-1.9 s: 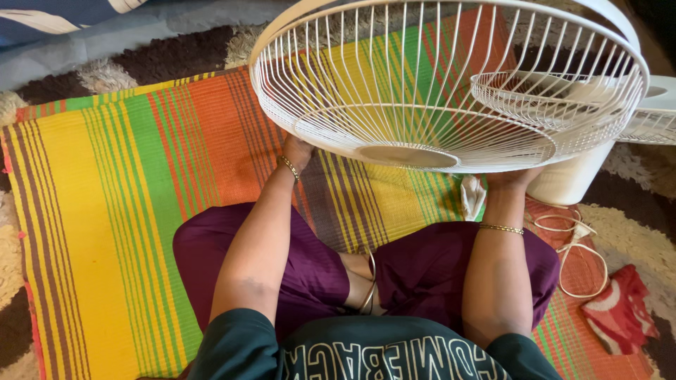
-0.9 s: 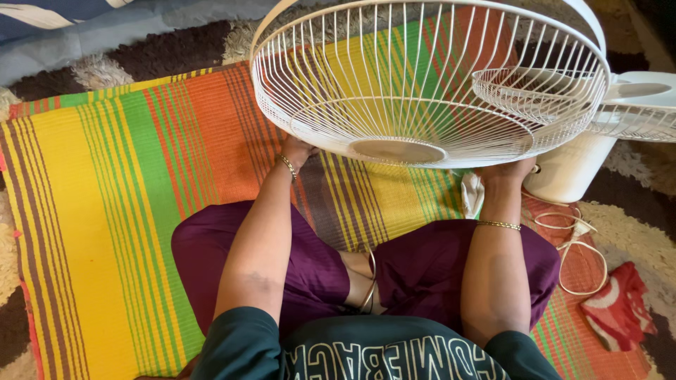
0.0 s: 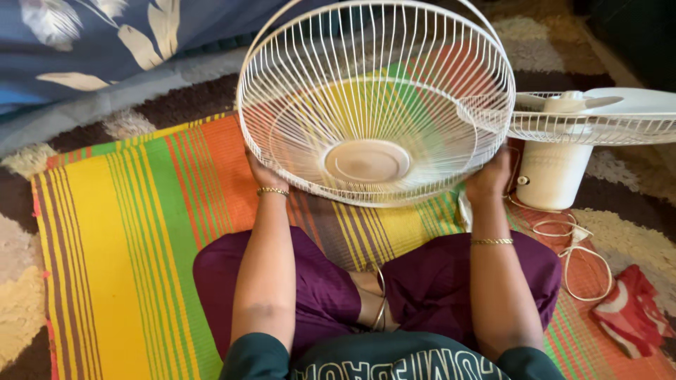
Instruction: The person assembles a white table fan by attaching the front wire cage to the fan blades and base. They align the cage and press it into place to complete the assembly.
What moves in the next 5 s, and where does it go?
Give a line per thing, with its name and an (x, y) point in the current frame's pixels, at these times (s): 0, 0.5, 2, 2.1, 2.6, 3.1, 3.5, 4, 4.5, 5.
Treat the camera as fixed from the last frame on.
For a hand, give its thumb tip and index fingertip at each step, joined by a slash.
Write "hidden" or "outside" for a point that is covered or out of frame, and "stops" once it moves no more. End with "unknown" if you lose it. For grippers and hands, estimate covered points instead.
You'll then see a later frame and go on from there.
white wire front fan cage: (375, 108) (379, 125) (353, 151) (346, 154) (332, 148) (336, 138) (347, 126) (352, 124) (345, 129) (333, 136)
left hand: (248, 148)/(259, 133) (251, 132)/(268, 116) (355, 70)/(315, 92) (343, 75)/(304, 96) (291, 76)/(255, 90) (301, 70)/(294, 70) (427, 36)/(384, 52) (435, 44)/(384, 52) (424, 53)/(363, 69) (395, 63)/(334, 82)
right hand: (504, 142)/(485, 125) (378, 50)/(408, 37) (399, 57)/(415, 89) (418, 56)/(421, 86) (421, 49)/(419, 64) (412, 67)/(416, 78) (475, 88)/(465, 94) (481, 107)/(468, 112) (481, 114)/(457, 122) (471, 135)/(449, 141)

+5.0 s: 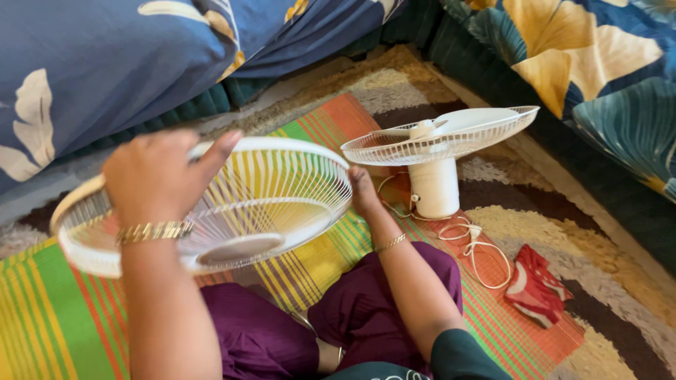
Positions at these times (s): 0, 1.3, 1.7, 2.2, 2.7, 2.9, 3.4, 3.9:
white wire front fan cage: (217, 207) (245, 195) (238, 201) (236, 204) (209, 204) (205, 201) (194, 202) (195, 218)
left hand: (235, 144)/(187, 169) (129, 147)/(137, 157) (292, 131)/(253, 136) (291, 141)/(245, 150) (225, 128)/(173, 147) (213, 124)/(168, 137) (216, 114)/(199, 121) (299, 154)/(244, 154)
right hand: (354, 172)/(342, 179) (354, 136)/(353, 145) (350, 147)/(349, 157) (353, 157)/(348, 162) (345, 161)/(340, 172) (343, 164)/(335, 167) (333, 164)/(322, 161) (342, 158)/(326, 172)

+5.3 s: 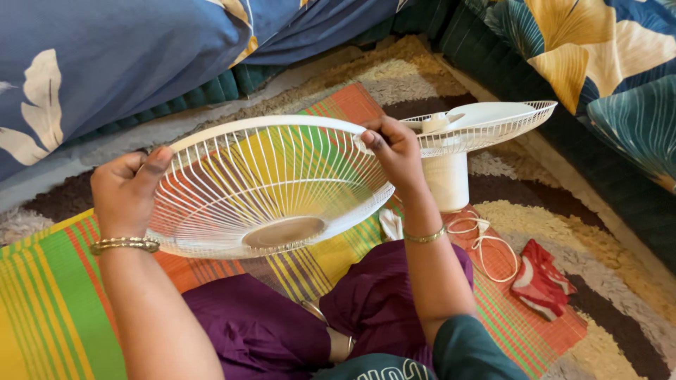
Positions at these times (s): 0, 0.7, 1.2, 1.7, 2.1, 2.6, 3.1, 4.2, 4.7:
white wire front fan cage: (269, 190) (265, 197) (249, 199) (251, 197) (247, 194) (240, 186) (233, 190) (214, 201) (262, 201)
left hand: (167, 151)/(155, 185) (147, 168)/(152, 181) (310, 140)/(277, 132) (307, 137)/(260, 144) (301, 130)/(250, 140) (279, 121)/(229, 133) (257, 121)/(211, 129) (201, 143)/(153, 160) (136, 174)/(140, 158)
right hand: (360, 132)/(360, 132) (354, 140)/(353, 148) (337, 140)/(336, 146) (337, 147)/(329, 132) (352, 144)/(343, 142) (395, 146)/(367, 143) (373, 158)/(371, 170) (347, 178)/(334, 181) (374, 172)/(376, 188)

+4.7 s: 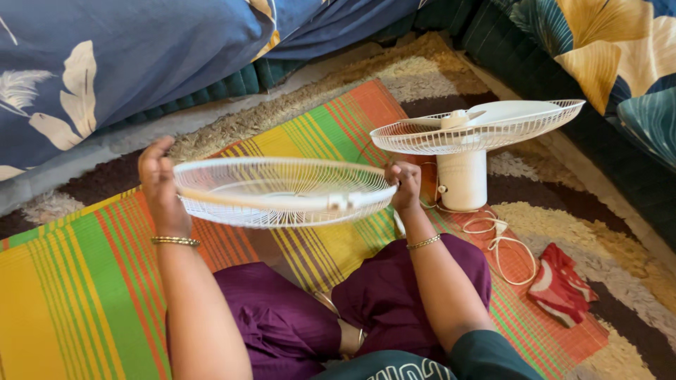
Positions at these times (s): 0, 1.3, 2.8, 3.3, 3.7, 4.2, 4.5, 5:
white wire front fan cage: (283, 192) (294, 191) (286, 165) (291, 167) (298, 161) (303, 162) (305, 164) (290, 172)
left hand: (165, 162)/(169, 146) (201, 205)/(204, 204) (168, 188)/(177, 196) (168, 187)/(177, 194) (181, 183)/(184, 191) (190, 174)/(191, 183) (196, 174)/(192, 182) (190, 138)/(176, 126)
right hand: (396, 167)/(397, 184) (380, 185)/(386, 180) (336, 93)/(359, 93) (345, 93)/(360, 95) (255, 97)/(269, 69) (306, 83)/(325, 61) (310, 76)/(339, 71) (272, 95)/(308, 86)

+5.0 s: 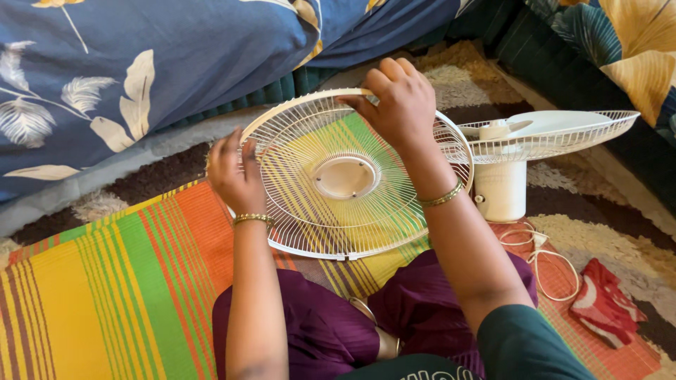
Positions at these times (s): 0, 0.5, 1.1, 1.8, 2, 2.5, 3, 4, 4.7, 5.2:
white wire front fan cage: (348, 175) (345, 180) (352, 177) (353, 182) (349, 180) (367, 179) (375, 174) (394, 169) (366, 155) (393, 159)
left hand: (253, 141)/(240, 130) (260, 126)/(256, 125) (236, 149)/(237, 131) (226, 167)/(225, 158) (224, 187)/(233, 188) (236, 184)/(250, 186) (251, 181)/(263, 182) (286, 181)/(286, 179) (254, 187)/(269, 184) (276, 183)/(285, 182)
right hand: (339, 101)/(374, 93) (337, 107)/(370, 103) (365, 114)/(375, 84) (371, 123)/(377, 104) (372, 125)/(379, 105) (395, 116)/(402, 109) (396, 110)/(409, 105) (441, 100)/(456, 101) (412, 96)/(433, 86) (294, 145)/(289, 132)

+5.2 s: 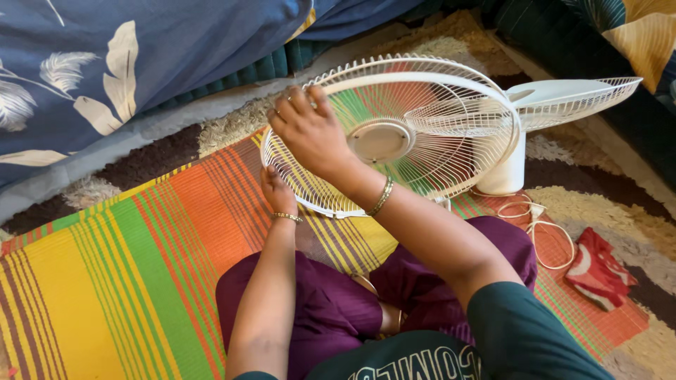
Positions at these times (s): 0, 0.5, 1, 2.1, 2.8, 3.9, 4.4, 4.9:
white wire front fan cage: (387, 137) (380, 139) (379, 141) (376, 140) (373, 138) (387, 136) (386, 132) (386, 130)
left hand: (269, 167)/(278, 167) (265, 168)/(274, 167) (265, 171)/(276, 178) (264, 169)/(275, 175) (249, 167)/(263, 162) (264, 159)/(259, 157) (261, 151)/(251, 161) (263, 152)/(257, 159)
right hand: (283, 123)/(278, 110) (332, 77)/(329, 64) (332, 93)/(334, 70) (474, 88)/(481, 70) (491, 125)/(492, 120) (502, 121)/(504, 124) (511, 122)/(509, 121) (511, 119)/(509, 123)

